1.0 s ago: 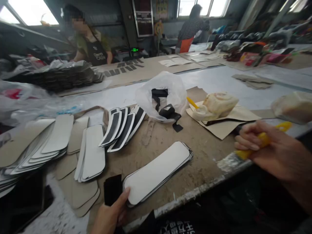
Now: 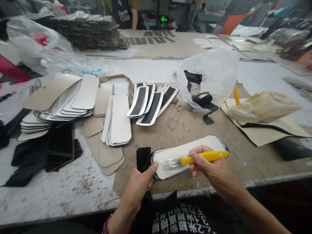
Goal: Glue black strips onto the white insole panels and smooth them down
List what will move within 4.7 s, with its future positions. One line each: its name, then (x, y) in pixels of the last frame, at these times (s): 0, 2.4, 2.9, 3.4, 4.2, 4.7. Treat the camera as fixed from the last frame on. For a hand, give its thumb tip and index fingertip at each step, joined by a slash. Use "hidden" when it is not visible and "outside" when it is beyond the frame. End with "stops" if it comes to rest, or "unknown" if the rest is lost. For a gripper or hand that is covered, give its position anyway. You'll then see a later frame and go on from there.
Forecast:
yellow-handled glue brush: (196, 159) hidden hidden (307, 157) (177, 151) (174, 153)
bunch of black fabric strips: (143, 159) hidden hidden (174, 199) (142, 164) (143, 162)
single black fabric strip: hidden hidden hidden (271, 160) (181, 164) (181, 164)

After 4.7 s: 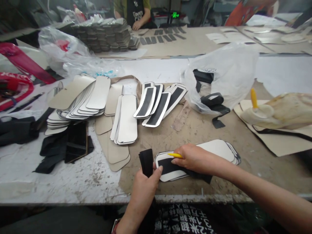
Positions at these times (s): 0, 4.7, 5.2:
yellow-handled glue brush: (177, 156) (252, 154) (255, 155)
bunch of black fabric strips: (146, 162) (139, 174) (138, 175)
single black fabric strip: (184, 168) (195, 168) (197, 171)
white insole panel: (196, 159) (195, 169) (196, 171)
left hand: (161, 165)/(157, 171) (160, 172)/(151, 162) (162, 175)/(153, 168)
right hand: (173, 162)/(177, 165) (230, 155)/(227, 157) (233, 158)/(225, 157)

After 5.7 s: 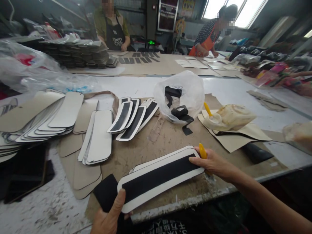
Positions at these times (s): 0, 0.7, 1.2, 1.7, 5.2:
yellow-handled glue brush: (203, 155) (197, 152) (199, 155) (185, 127) (241, 112)
bunch of black fabric strips: (107, 193) (102, 189) (103, 190) (78, 161) hidden
single black fabric strip: (160, 176) (159, 172) (157, 172) (140, 138) (133, 113)
white insole panel: (161, 177) (159, 173) (158, 174) (141, 140) (133, 114)
left hand: (129, 183)/(126, 193) (126, 183)/(124, 179) (125, 185)/(122, 183) (100, 150)/(97, 166) unknown
right hand: (190, 158)/(192, 161) (183, 152)/(188, 158) (186, 149)/(185, 156) (175, 110)/(178, 124) (236, 109)/(236, 113)

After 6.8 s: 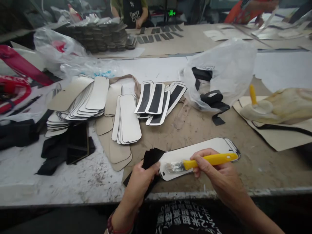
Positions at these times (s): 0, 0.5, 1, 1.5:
yellow-handled glue brush: (201, 162) (206, 165) (251, 157) (236, 170)
right hand: (197, 157)/(195, 161) (196, 161)/(196, 166) (239, 152)/(236, 153) (228, 166)/(223, 162)

